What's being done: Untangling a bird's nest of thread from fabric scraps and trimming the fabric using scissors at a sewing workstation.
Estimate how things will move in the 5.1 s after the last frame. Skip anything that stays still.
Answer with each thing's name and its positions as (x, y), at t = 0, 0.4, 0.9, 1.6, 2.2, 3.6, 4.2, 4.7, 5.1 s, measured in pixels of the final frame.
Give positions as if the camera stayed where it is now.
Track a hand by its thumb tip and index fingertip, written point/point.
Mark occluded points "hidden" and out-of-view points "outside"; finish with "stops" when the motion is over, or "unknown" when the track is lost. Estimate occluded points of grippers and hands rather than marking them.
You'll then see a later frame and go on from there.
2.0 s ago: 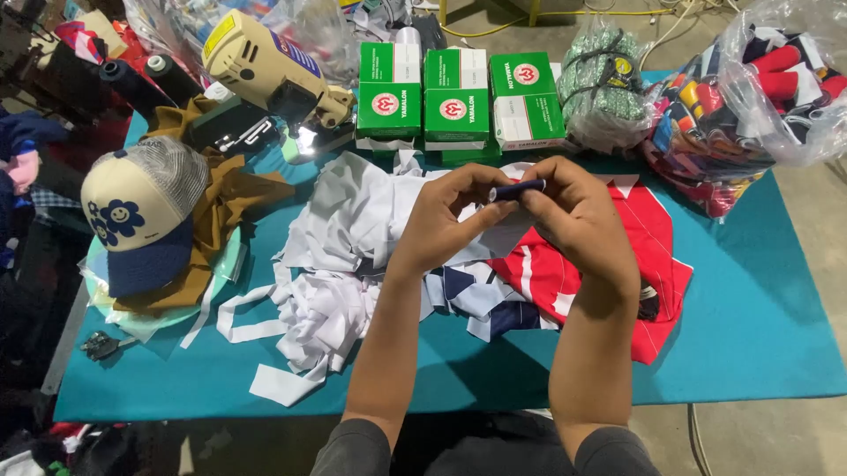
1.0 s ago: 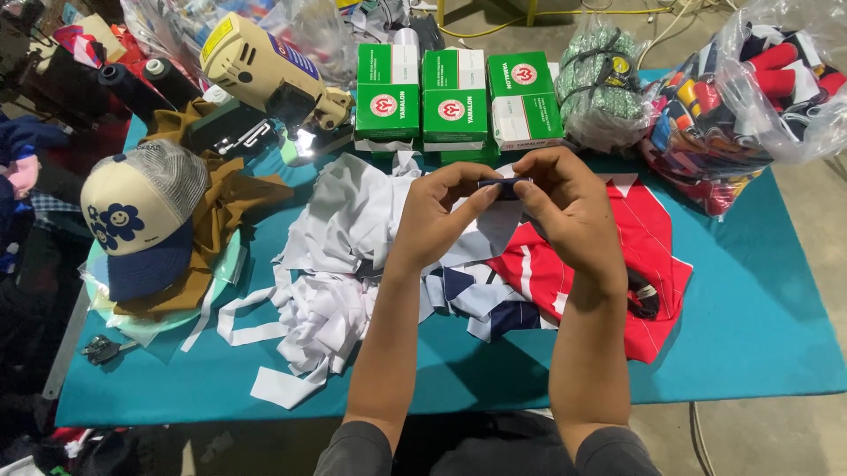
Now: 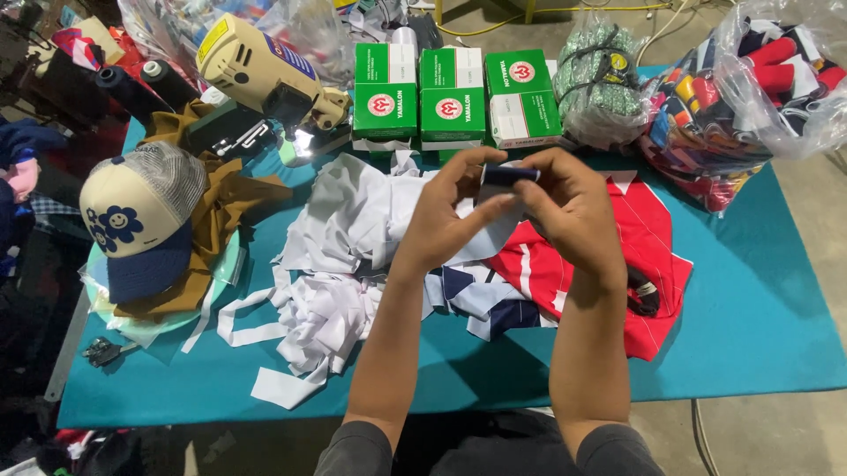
navy and pale blue fabric strip roll: (508, 177) (588, 159) (631, 193) (504, 187) (435, 183) (465, 153) (456, 161) (512, 197) (516, 211)
left hand: (512, 204)/(506, 156) (495, 205)/(484, 210) (407, 162)/(388, 172) (500, 196)/(499, 189) (343, 143)/(354, 146) (246, 168)/(257, 167) (444, 166)/(444, 161) (505, 207)/(513, 185) (512, 235)/(519, 204)
right hand: (518, 185)/(511, 173) (680, 138)/(685, 133) (836, 189)/(839, 178) (512, 197)/(507, 184) (493, 229)/(485, 184) (694, 143)/(729, 100) (594, 159)/(597, 134) (525, 204)/(516, 183) (550, 201)/(529, 190)

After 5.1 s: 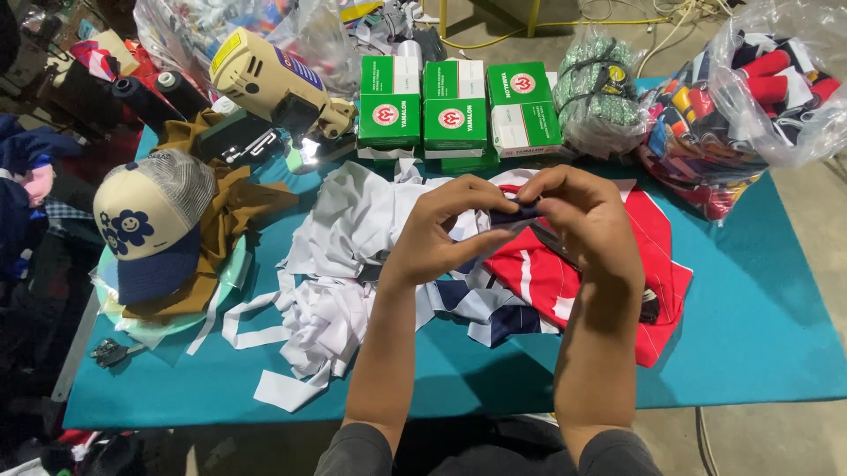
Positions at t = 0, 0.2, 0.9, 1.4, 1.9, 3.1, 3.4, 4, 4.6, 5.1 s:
navy and pale blue fabric strip roll: (513, 213) (507, 205) (509, 192) (514, 182) (635, 184) (503, 203) (509, 191) stops
left hand: (509, 236)/(516, 206) (512, 220)/(513, 180) (495, 195)/(501, 185) (514, 210)/(510, 170) (462, 210)/(453, 221) (493, 219)/(504, 200) (502, 205)/(507, 178) (504, 208)/(502, 159) (494, 201)/(492, 153) (498, 196)/(503, 181)
right hand: (546, 204)/(527, 193) (522, 209)/(521, 191) (516, 202)/(509, 182) (526, 187)/(524, 169) (780, 165)/(792, 158) (530, 197)/(520, 190) (561, 183)/(545, 125) (522, 193)/(515, 176) (517, 202)/(511, 170) (518, 200)/(511, 173)

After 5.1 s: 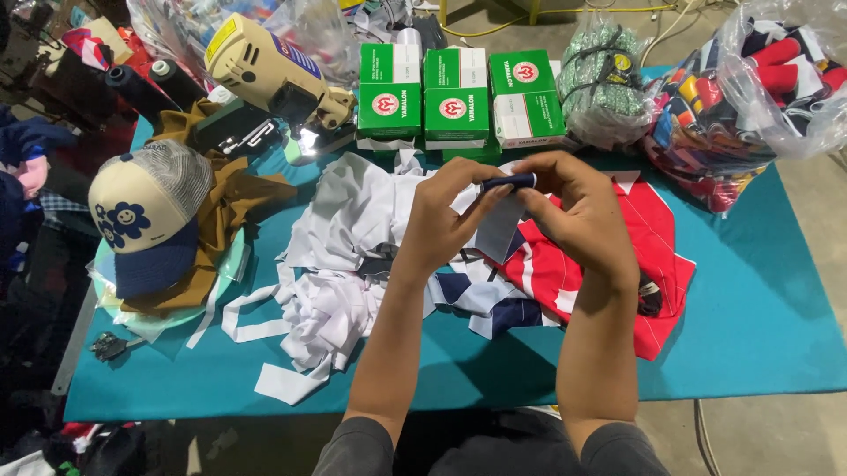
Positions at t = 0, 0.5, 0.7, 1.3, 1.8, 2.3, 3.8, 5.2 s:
navy and pale blue fabric strip roll: (510, 182) (519, 191) (521, 198) (513, 178) (430, 177) (569, 188) (490, 182) (514, 184)
left hand: (502, 190)/(508, 174) (510, 202)/(518, 182) (521, 218)/(523, 189) (505, 184)/(508, 164) (318, 147)/(309, 138) (416, 200)/(425, 199) (485, 186)/(494, 172) (505, 198)/(509, 171)
right hand: (522, 194)/(516, 166) (528, 196)/(526, 177) (550, 197)/(534, 177) (515, 207)/(513, 166) (520, 214)/(522, 208) (670, 163)/(664, 153) (508, 191)/(499, 119) (544, 197)/(530, 123)

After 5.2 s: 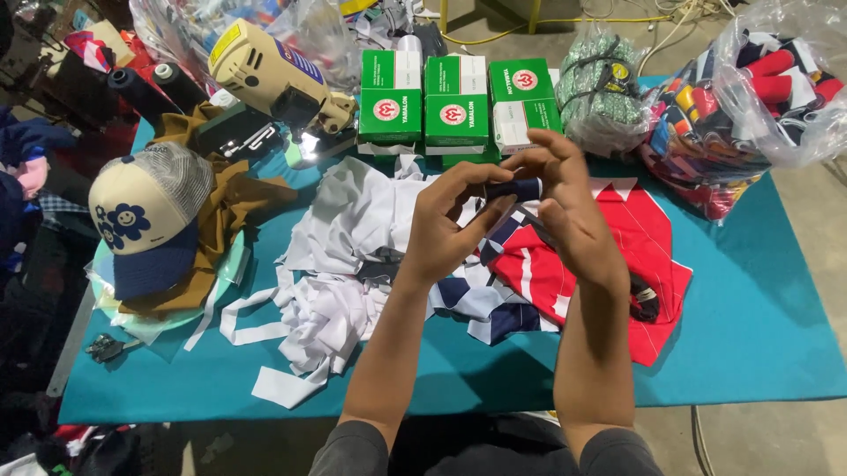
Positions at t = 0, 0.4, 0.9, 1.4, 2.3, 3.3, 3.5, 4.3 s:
navy and pale blue fabric strip roll: (513, 190) (517, 194) (512, 193) (570, 157) (620, 185) (516, 191) stops
left hand: (505, 203)/(509, 178) (507, 206)/(518, 183) (499, 201)/(510, 186) (522, 218)/(532, 191) (488, 255)/(491, 246) (500, 207)/(507, 182) (492, 198)/(501, 173) (500, 200)/(508, 173)
right hand: (543, 203)/(530, 130) (552, 203)/(504, 137) (517, 202)/(497, 158) (603, 158)/(604, 147) (708, 158)/(713, 150) (526, 197)/(520, 177) (521, 198)/(517, 174) (560, 170)/(532, 129)

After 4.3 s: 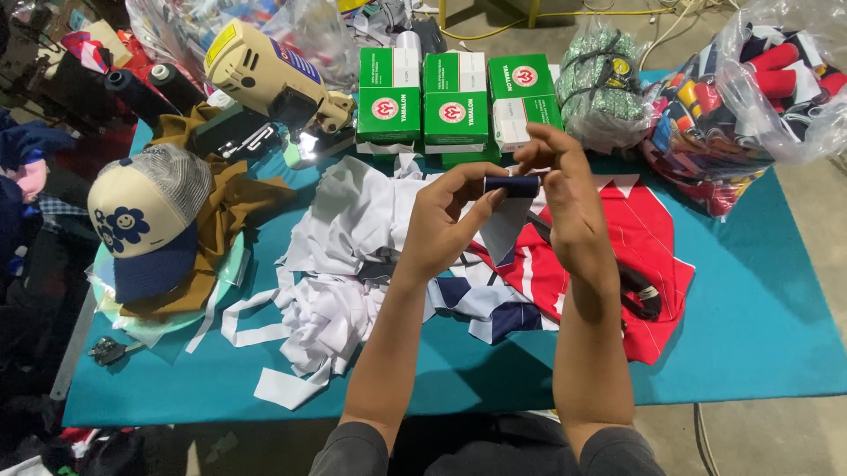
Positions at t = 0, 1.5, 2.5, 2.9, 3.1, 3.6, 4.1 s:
navy and pale blue fabric strip roll: (512, 186) (527, 184) (505, 202) (506, 191) (506, 191) (508, 205) (516, 191)
left hand: (498, 200)/(505, 173) (506, 220)/(504, 161) (487, 211)/(502, 194) (498, 207)/(502, 180) (496, 206)/(502, 179) (510, 227)/(517, 187) (507, 203)/(518, 176)
right hand: (557, 171)/(529, 128) (538, 192)/(532, 175) (524, 196)/(517, 179) (518, 198)/(517, 170) (520, 202)/(514, 180) (529, 202)/(522, 186) (532, 196)/(529, 131)

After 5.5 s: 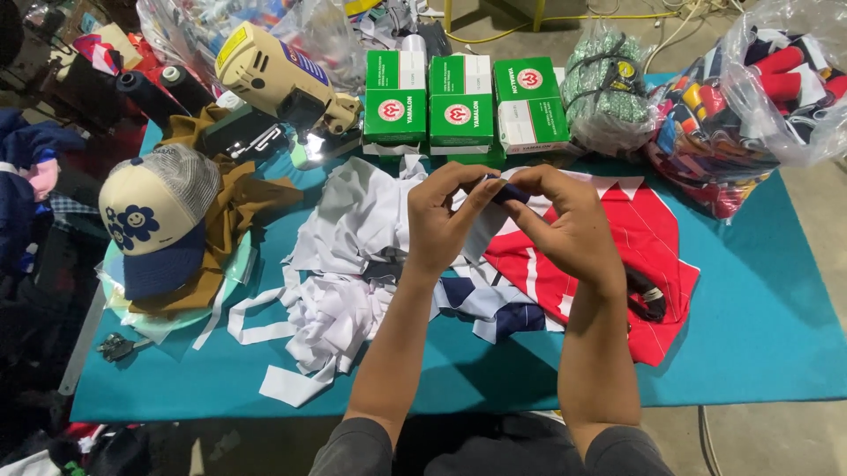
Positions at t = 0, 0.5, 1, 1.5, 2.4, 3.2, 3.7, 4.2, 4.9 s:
navy and pale blue fabric strip roll: (507, 192) (534, 169) (665, 147) (535, 184) (523, 187) (503, 185) (506, 189) (504, 187) (526, 198)
left hand: (495, 181)/(497, 170) (518, 214)/(514, 199) (431, 163)/(422, 180) (519, 196)/(509, 170) (506, 191)/(501, 165) (490, 193)/(493, 173) (492, 192)/(497, 174) (492, 194)/(494, 175) (511, 211)/(516, 190)
right hand: (507, 206)/(501, 184) (568, 171)/(561, 159) (699, 144)/(698, 139) (541, 195)/(532, 177) (528, 203)/(517, 177) (505, 201)/(499, 175) (508, 202)/(502, 178) (509, 201)/(499, 177) (535, 208)/(529, 185)

